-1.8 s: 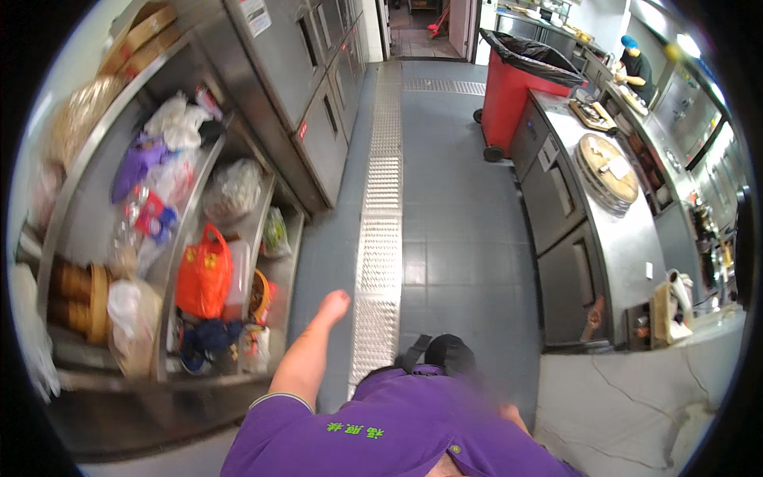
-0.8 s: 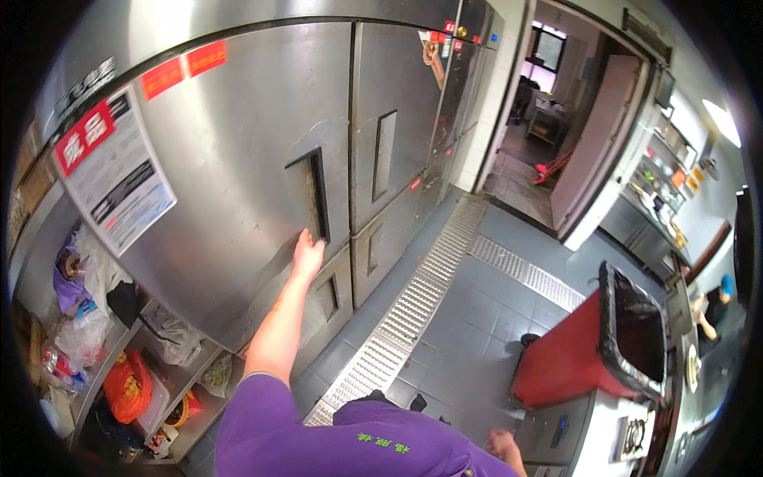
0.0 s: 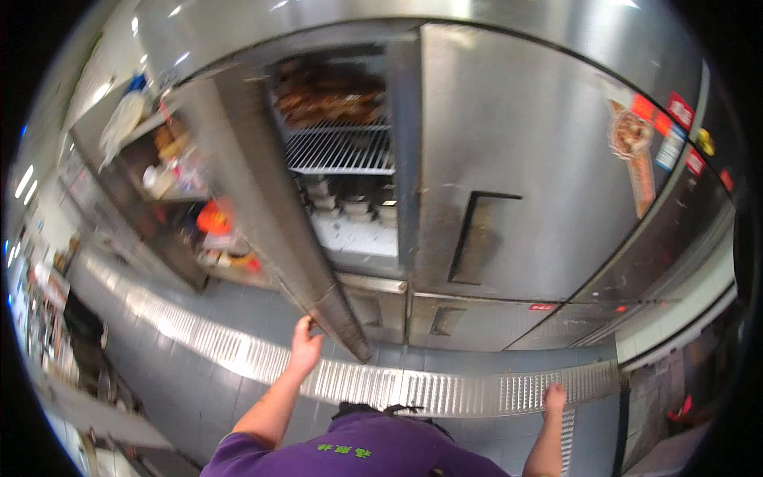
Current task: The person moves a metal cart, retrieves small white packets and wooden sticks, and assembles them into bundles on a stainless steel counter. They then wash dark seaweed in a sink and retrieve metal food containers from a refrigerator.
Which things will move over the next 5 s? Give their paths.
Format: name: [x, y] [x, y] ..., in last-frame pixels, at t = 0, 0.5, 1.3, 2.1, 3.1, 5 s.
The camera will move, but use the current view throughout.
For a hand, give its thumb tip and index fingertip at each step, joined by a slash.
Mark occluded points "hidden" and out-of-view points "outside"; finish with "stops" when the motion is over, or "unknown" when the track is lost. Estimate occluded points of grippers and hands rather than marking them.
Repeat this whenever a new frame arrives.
steel refrigerator door with red labels and notice: [256, 203] [155, 269] [164, 241] [193, 192] stops
steel refrigerator door with food sticker: [525, 169] [525, 169] [525, 169] [525, 169] [525, 169] [528, 188]
stack of lidded metal containers with small sticker: hidden [407, 197] [407, 197] [411, 206] [323, 221] [311, 216]
stack of large lidded metal containers: hidden hidden hidden hidden [424, 199] [382, 222]
left hand: [327, 335]/[322, 317] [181, 386]/[184, 379] [173, 391]/[175, 386] [262, 363]/[264, 366] [314, 228]/[317, 237] [433, 196]/[446, 205]
right hand: [553, 388]/[548, 393] [409, 337]/[408, 329] [388, 209]/[391, 221] [419, 209]/[422, 225] [419, 218]/[420, 216] [471, 271]/[485, 263]

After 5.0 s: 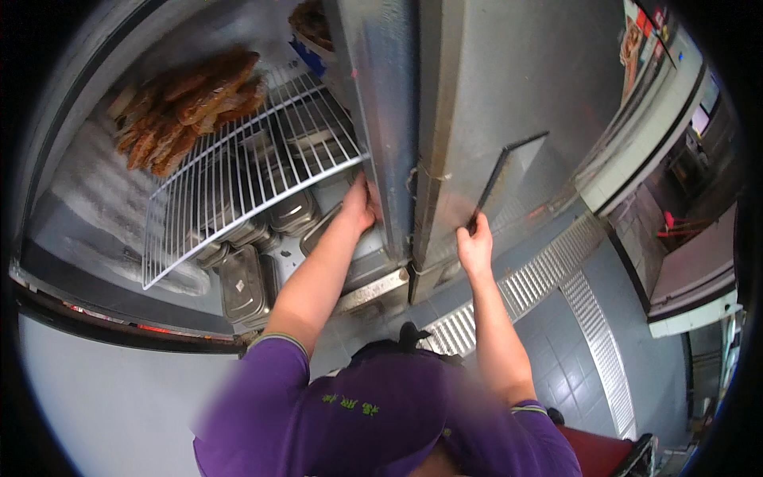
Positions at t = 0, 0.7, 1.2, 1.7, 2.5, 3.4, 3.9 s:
steel refrigerator door with food sticker: [515, 119] [641, 231] [644, 215] stops
stack of large lidded metal containers: [324, 231] [381, 160] [356, 204] [334, 244] hidden [341, 216] [320, 236]
left hand: [366, 167]/[385, 170] [353, 160]/[372, 169] [359, 155]/[371, 171] [320, 237]/[301, 232] [358, 155]/[366, 162] [313, 203]/[324, 208] [288, 220]/[298, 224]
right hand: [464, 231]/[472, 214] [611, 358]/[607, 354] [443, 208]/[433, 204] [405, 162]/[394, 172] [418, 162]/[413, 163] [375, 187]/[370, 194] [409, 175]/[409, 180]

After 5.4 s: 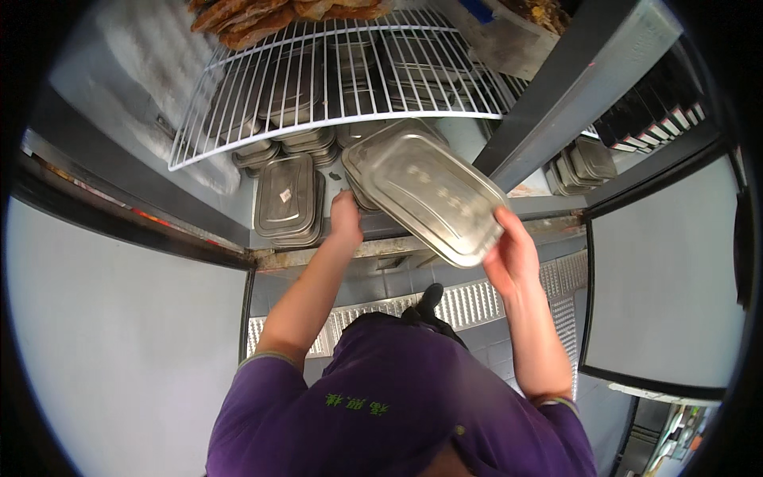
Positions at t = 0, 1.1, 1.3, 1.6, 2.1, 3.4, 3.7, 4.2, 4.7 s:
stack of large lidded metal containers: [367, 167] [387, 179] [386, 178] [388, 186] [399, 229] outside outside outside outside
large lidded metal container: [432, 197] [373, 146] [371, 146] [376, 163] [392, 216] outside outside outside outside
left hand: [348, 191]/[354, 190] [341, 173]/[350, 173] [342, 163]/[357, 162] [339, 164]/[356, 160] [349, 240]/[373, 227] outside outside outside outside
right hand: [501, 209]/[486, 202] [449, 177]/[436, 180] [442, 168]/[423, 165] [442, 169]/[426, 162] [449, 208]/[425, 202] outside outside outside outside

